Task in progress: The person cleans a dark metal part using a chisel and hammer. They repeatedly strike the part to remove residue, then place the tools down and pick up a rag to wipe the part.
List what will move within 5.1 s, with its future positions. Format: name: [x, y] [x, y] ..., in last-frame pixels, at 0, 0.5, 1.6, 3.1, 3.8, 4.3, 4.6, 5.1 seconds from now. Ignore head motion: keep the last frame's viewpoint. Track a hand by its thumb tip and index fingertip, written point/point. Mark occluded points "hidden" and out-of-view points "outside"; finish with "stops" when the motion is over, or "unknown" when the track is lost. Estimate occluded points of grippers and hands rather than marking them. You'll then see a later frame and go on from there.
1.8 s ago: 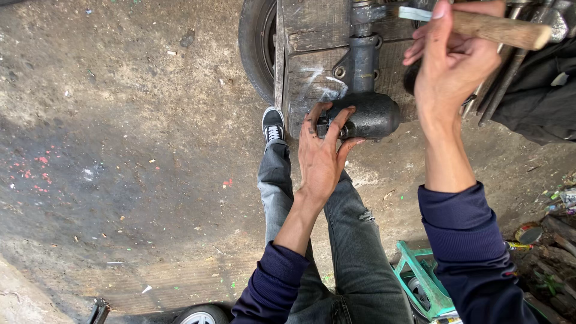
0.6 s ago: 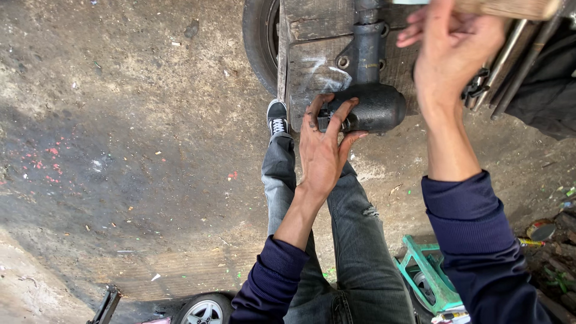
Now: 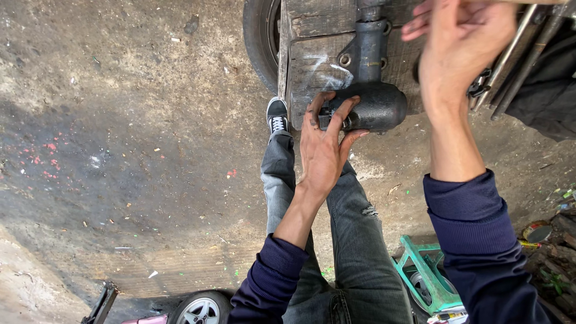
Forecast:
wooden-handled brush: [508, 1] [412, 2] [502, 122] outside outside outside outside outside
left hand: [365, 136]/[353, 96] [367, 134]/[353, 97] [424, 139]/[421, 103] outside outside outside outside outside
right hand: outside outside/[410, 1] [493, 125]/[499, 105] outside outside outside outside outside

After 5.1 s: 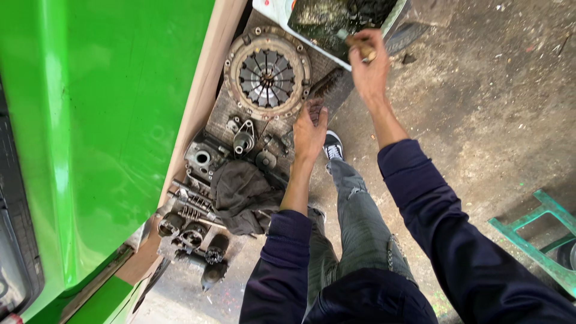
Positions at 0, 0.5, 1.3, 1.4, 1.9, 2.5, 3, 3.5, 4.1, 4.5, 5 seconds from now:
wooden-handled brush: [355, 43] [359, 47] [356, 60] [361, 55] [244, 172] [174, 295] [170, 277] [173, 267] [163, 277] [165, 271] [164, 277]
left hand: [324, 110]/[320, 102] [329, 100]/[325, 92] [323, 101]/[316, 94] [317, 112]/[313, 106] [223, 192]/[220, 183] [195, 304]/[191, 302] [200, 293]/[188, 295] [201, 288]/[192, 288] stops
right hand: [356, 50]/[358, 37] [355, 50]/[360, 37] [353, 56]/[355, 41] [354, 59]/[356, 43] [244, 179]/[239, 166] [175, 299]/[173, 291] [167, 280]/[169, 273] [168, 269]/[172, 264] [159, 281]/[164, 272] [163, 275]/[168, 268] [162, 281]/[168, 274]

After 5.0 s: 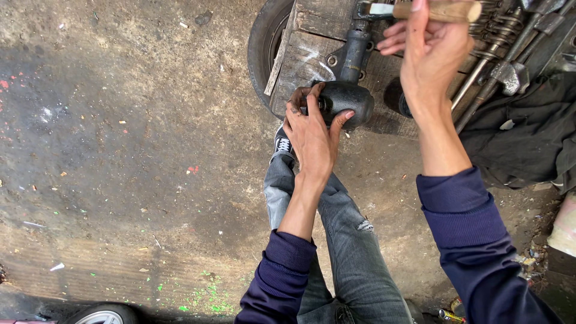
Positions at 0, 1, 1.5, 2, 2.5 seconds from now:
wooden-handled brush: [416, 11] [428, 18] [489, 34] [453, 48] [434, 69]
left hand: [353, 114]/[317, 84] [353, 113]/[318, 84] [353, 113]/[318, 84] [353, 115]/[317, 87] [365, 119]/[315, 85]
right hand: [423, 8]/[404, 17] [440, 7]/[419, 19] [493, 24]/[490, 24] [455, 55]/[462, 53] [423, 64]/[433, 53]

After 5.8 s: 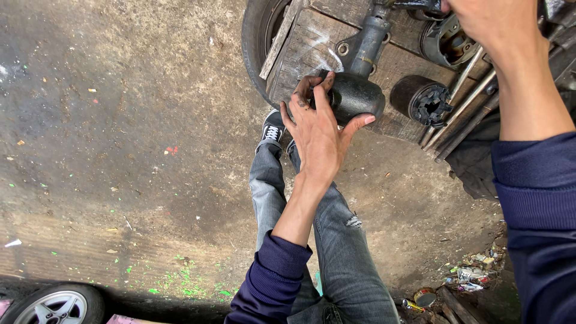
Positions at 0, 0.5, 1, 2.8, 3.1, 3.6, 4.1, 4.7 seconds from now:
wooden-handled brush: hidden hidden hidden hidden [447, 59] [433, 69] [415, 52] [423, 53]

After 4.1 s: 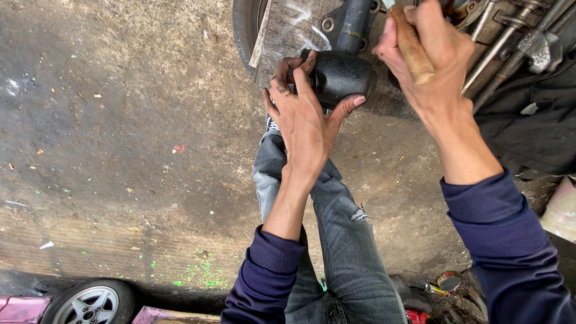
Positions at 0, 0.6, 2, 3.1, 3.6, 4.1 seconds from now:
wooden-handled brush: [400, 22] [410, 22] [411, 39] [432, 43] [426, 41] [410, 43]
right hand: [390, 16]/[399, 16] [401, 16]/[409, 16] [403, 46]/[416, 39] [410, 51]/[426, 39] [408, 50]/[423, 37] [407, 47]/[418, 36]

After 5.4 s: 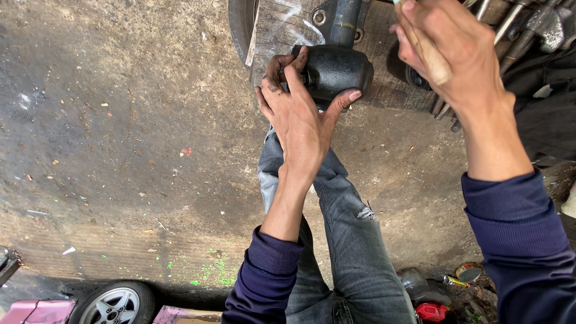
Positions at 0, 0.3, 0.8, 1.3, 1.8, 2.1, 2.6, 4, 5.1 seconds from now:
wooden-handled brush: [411, 27] [420, 31] [440, 37] [422, 23] [401, 8] [405, 16] [402, 26] [409, 3] outside
right hand: [396, 40]/[409, 20] [406, 39]/[418, 22] [426, 31]/[443, 20] unknown

